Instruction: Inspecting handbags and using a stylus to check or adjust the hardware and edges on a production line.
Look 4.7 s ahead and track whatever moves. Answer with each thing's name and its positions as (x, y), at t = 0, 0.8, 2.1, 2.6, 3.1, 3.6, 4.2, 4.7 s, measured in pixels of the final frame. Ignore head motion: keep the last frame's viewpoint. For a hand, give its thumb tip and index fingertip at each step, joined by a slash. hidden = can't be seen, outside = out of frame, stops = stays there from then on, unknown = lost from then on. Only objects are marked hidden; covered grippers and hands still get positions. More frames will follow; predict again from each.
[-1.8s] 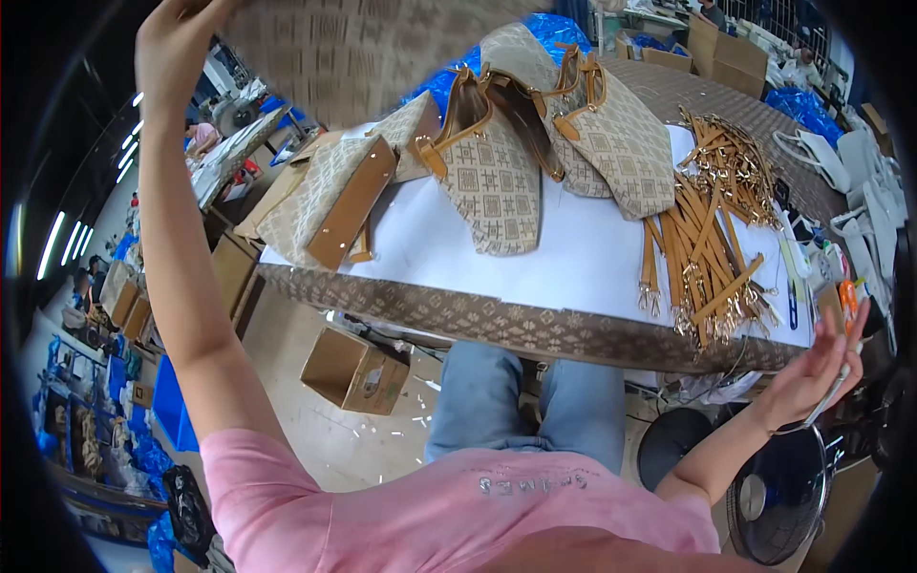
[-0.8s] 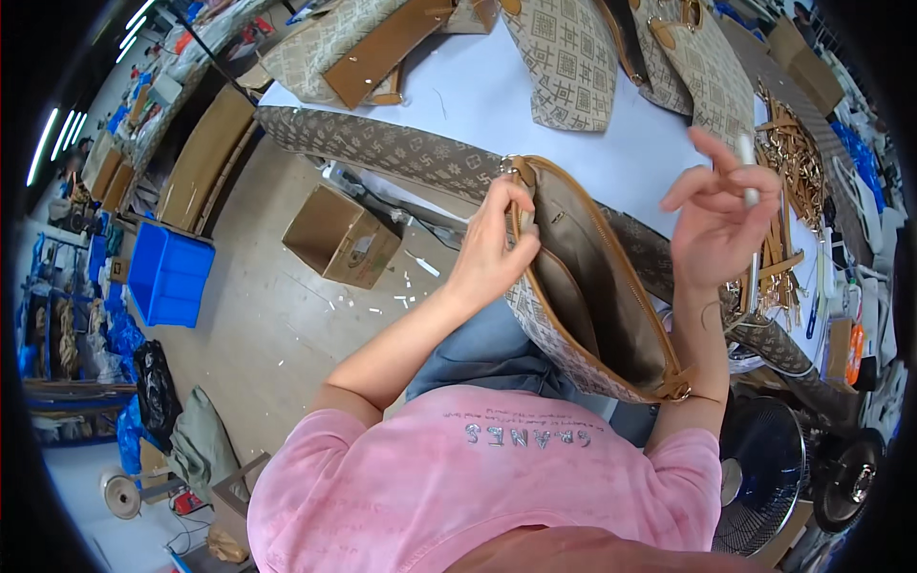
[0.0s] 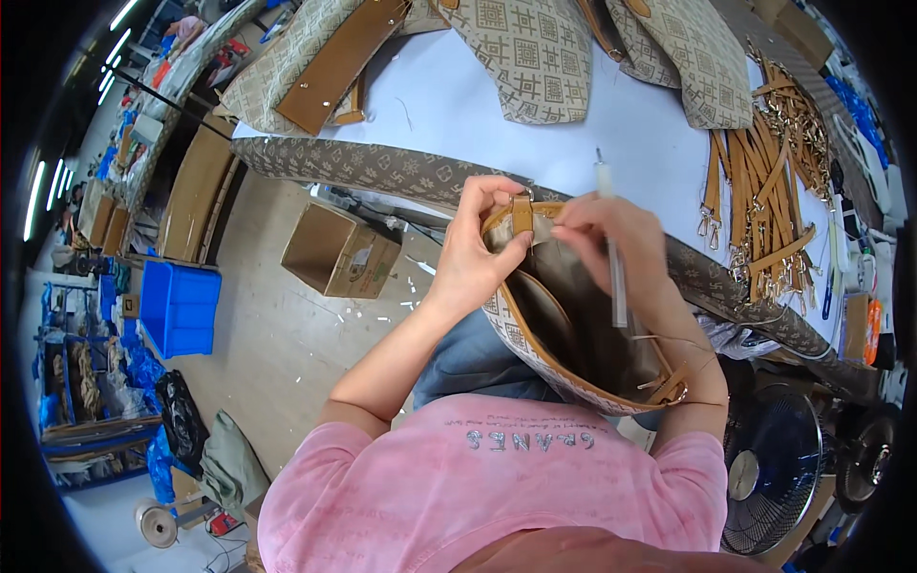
beige patterned handbag with tan trim: (573, 308) (578, 308) (578, 309) (580, 309) (493, 279) stops
white and silver corded stylus: (612, 244) (648, 220) (623, 222) (623, 222) (620, 321) (573, 344) (631, 361) (614, 325)
left hand: (527, 237)/(514, 193) (526, 230)/(530, 218) (531, 251)/(542, 235) (531, 247)/(542, 233) (430, 150)/(428, 128) (485, 371)/(500, 348) (507, 372)/(501, 354) (515, 368)/(519, 357)
right hand: (571, 225)/(572, 217) (642, 200)/(587, 193) (557, 221)/(571, 220) (561, 218)/(573, 216) (590, 392)/(585, 317) (534, 343)/(553, 337) (611, 366)/(586, 339) (565, 348)/(556, 348)

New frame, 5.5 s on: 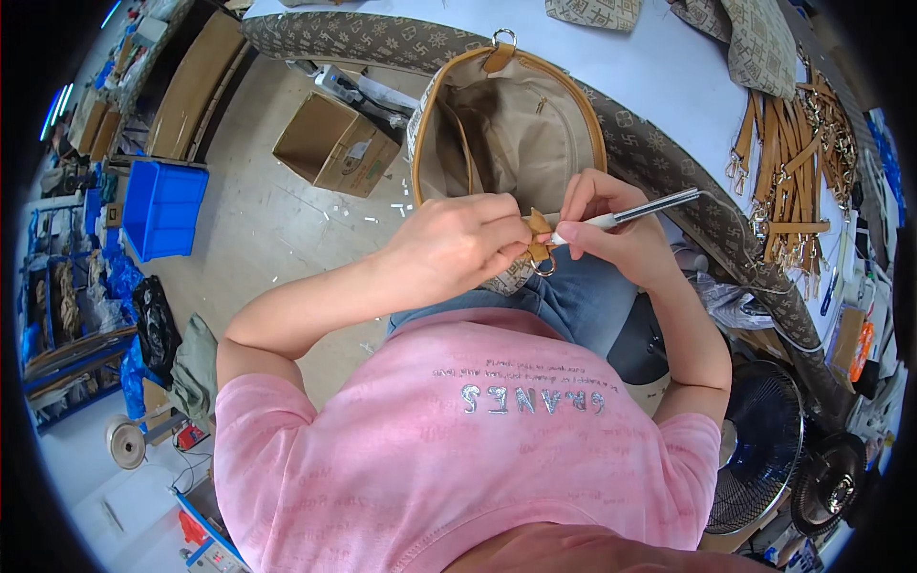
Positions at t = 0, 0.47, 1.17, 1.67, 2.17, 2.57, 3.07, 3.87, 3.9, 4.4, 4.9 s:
beige patterned handbag with tan trim: (504, 155) (506, 154) (507, 152) (509, 151) (621, 186) (619, 219) (600, 211) stops
white and silver corded stylus: (628, 215) (621, 226) (622, 230) (635, 213) (830, 214) (727, 191) (703, 190) (672, 211) (671, 212) (663, 216) (665, 217)
left hand: (515, 250)/(518, 240) (516, 245)/(517, 236) (519, 246)/(517, 238) (521, 249)/(524, 233) (614, 197)/(646, 137) (584, 174)/(588, 120) (568, 181)/(582, 160) (564, 168)/(570, 151) (567, 168)/(572, 151) (579, 174)/(579, 156) (582, 177)/(581, 160)
right hand: (561, 231)/(577, 226) (551, 241)/(566, 237) (552, 245)/(563, 241) (572, 229)/(584, 227) (825, 185)/(821, 175) (705, 171)/(697, 176) (654, 161)/(659, 166) (607, 192)/(622, 188) (606, 193)/(621, 188) (597, 200)/(611, 189) (597, 199)/(612, 189)

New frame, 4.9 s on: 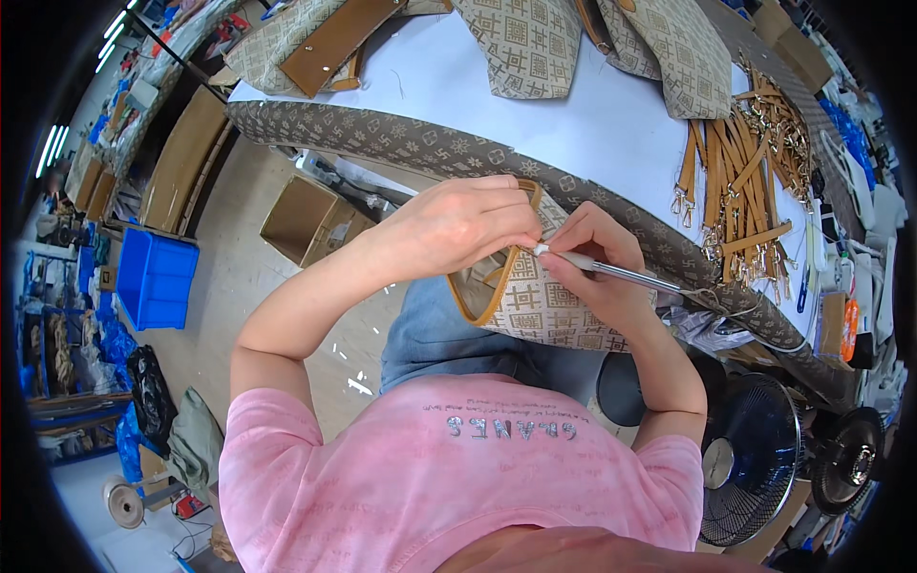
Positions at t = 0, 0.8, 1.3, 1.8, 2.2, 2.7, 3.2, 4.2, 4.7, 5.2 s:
beige patterned handbag with tan trim: (545, 279) (538, 238) (532, 339) (528, 302) (524, 303) (525, 304) (527, 304) (195, 2) (294, 5) (289, 19)
beige patterned handbag with tan trim: (427, 7) (427, 7) (427, 7) (427, 7) (427, 7) (427, 7) (427, 7) (427, 7) (427, 7) outside
white and silver corded stylus: (608, 268) (785, 233) (876, 272) (614, 249) (593, 270) (585, 283) (598, 277) (796, 268) (788, 209) (806, 218)
left hand: (526, 248)/(523, 233) (411, 247)/(415, 234) (491, 290)/(514, 264) (500, 236)/(503, 224) (481, 277)/(495, 260) (491, 268)/(500, 254) (489, 262)/(499, 246) unknown
right hand: (545, 264)/(556, 253) (799, 248)/(793, 243) (871, 306)/(874, 277) (565, 240)/(571, 243) (535, 269)/(547, 267) (525, 280)/(533, 276) (538, 278)/(546, 271) (792, 193)/(799, 207) (779, 151)/(784, 159) (807, 173)/(806, 182)

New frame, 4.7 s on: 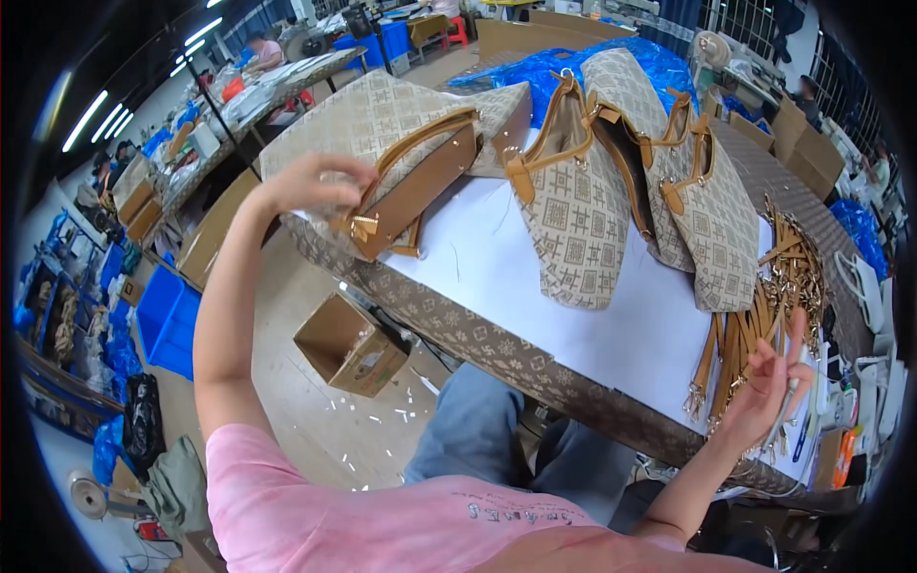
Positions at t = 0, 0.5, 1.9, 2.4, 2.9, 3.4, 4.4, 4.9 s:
beige patterned handbag with tan trim: (499, 126) (497, 114) (574, 458) (566, 485) (563, 472) (566, 474) (569, 470) (547, 439)
white and silver corded stylus: (781, 413) (800, 406) (793, 453) (648, 449) (622, 413) (610, 399) (650, 415) (672, 424)
left hand: (363, 184)/(372, 168) (526, 114)/(512, 92) (535, 389)/(540, 359) (497, 413)/(523, 374) (524, 402)/(532, 383) (522, 418)/(535, 406) (524, 421)/(540, 409) (482, 351)/(468, 330)
right hand: (785, 360)/(788, 367) (809, 361)/(807, 369) (814, 406)/(817, 410) (602, 429)/(633, 430) (621, 408)/(592, 402) (561, 396)/(564, 396) unknown

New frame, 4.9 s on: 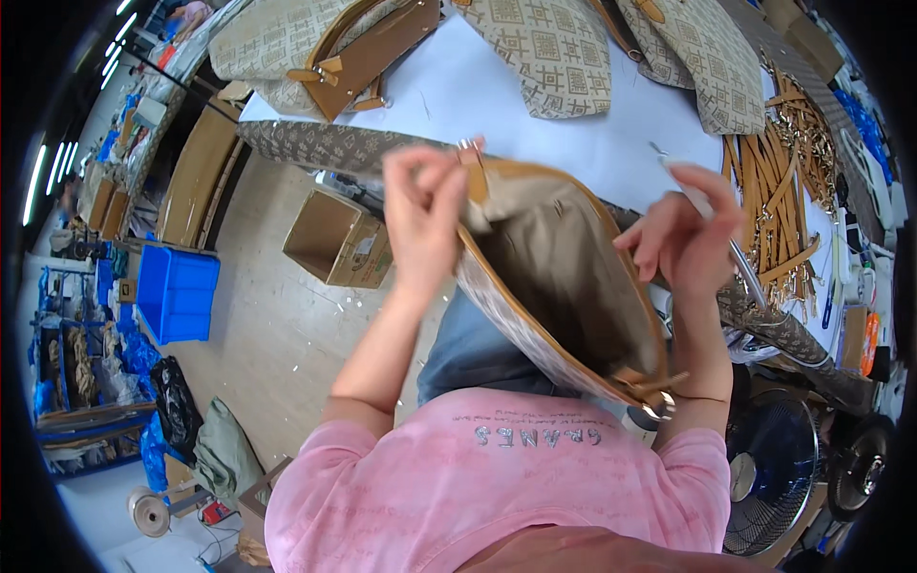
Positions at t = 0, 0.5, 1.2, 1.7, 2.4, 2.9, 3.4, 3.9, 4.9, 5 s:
beige patterned handbag with tan trim: (562, 279) (499, 273) (503, 279) (497, 282) (499, 279) (500, 276) (500, 276) (501, 277) (605, 345) (603, 340)
white and silver corded stylus: (716, 229) (618, 326) (652, 354) (619, 318) (617, 332) (613, 334) (614, 334) (619, 326) (692, 298) (693, 300)
left hand: (465, 175)/(443, 153) (500, 334)/(497, 288) (525, 370)/(525, 347) (530, 371)/(519, 359) (522, 366)/(518, 354) (523, 366)/(519, 355) (524, 367)/(520, 354) (517, 362)/(519, 350) (571, 314)/(588, 296) (566, 310)/(580, 296)
right hand: (724, 217)/(652, 198) (561, 366)/(582, 318) (658, 380)/(611, 328) (623, 296)/(578, 334) (560, 358)/(570, 349) (555, 363)/(564, 354) (557, 362)/(565, 355) (563, 353)/(575, 346) (667, 295)/(666, 297) (656, 297)/(659, 296)

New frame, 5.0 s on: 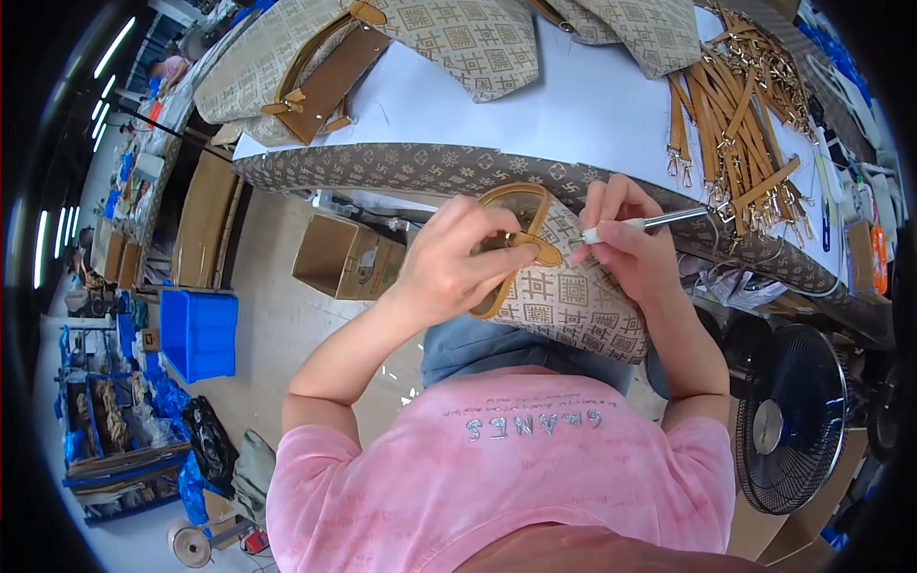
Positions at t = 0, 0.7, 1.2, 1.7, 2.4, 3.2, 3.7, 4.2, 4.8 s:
beige patterned handbag with tan trim: (559, 281) (551, 286) (551, 285) (549, 277) (465, 336) (524, 305) (519, 294) stops
white and silver corded stylus: (642, 223) (608, 263) (604, 264) (680, 221) (647, 217) (607, 214) (592, 217) (576, 250) (575, 254)
left hand: (519, 260)/(528, 243) (519, 249)/(529, 236) (521, 248)/(530, 237) (449, 272)/(464, 236) (462, 238)/(464, 242) (480, 220)/(503, 215) (475, 268)/(485, 247) (478, 254)/(475, 244) (482, 253)/(480, 246)
right hand: (599, 227)/(607, 229) (548, 268)/(557, 259) (546, 270)/(555, 262) (643, 196)/(644, 202) unknown

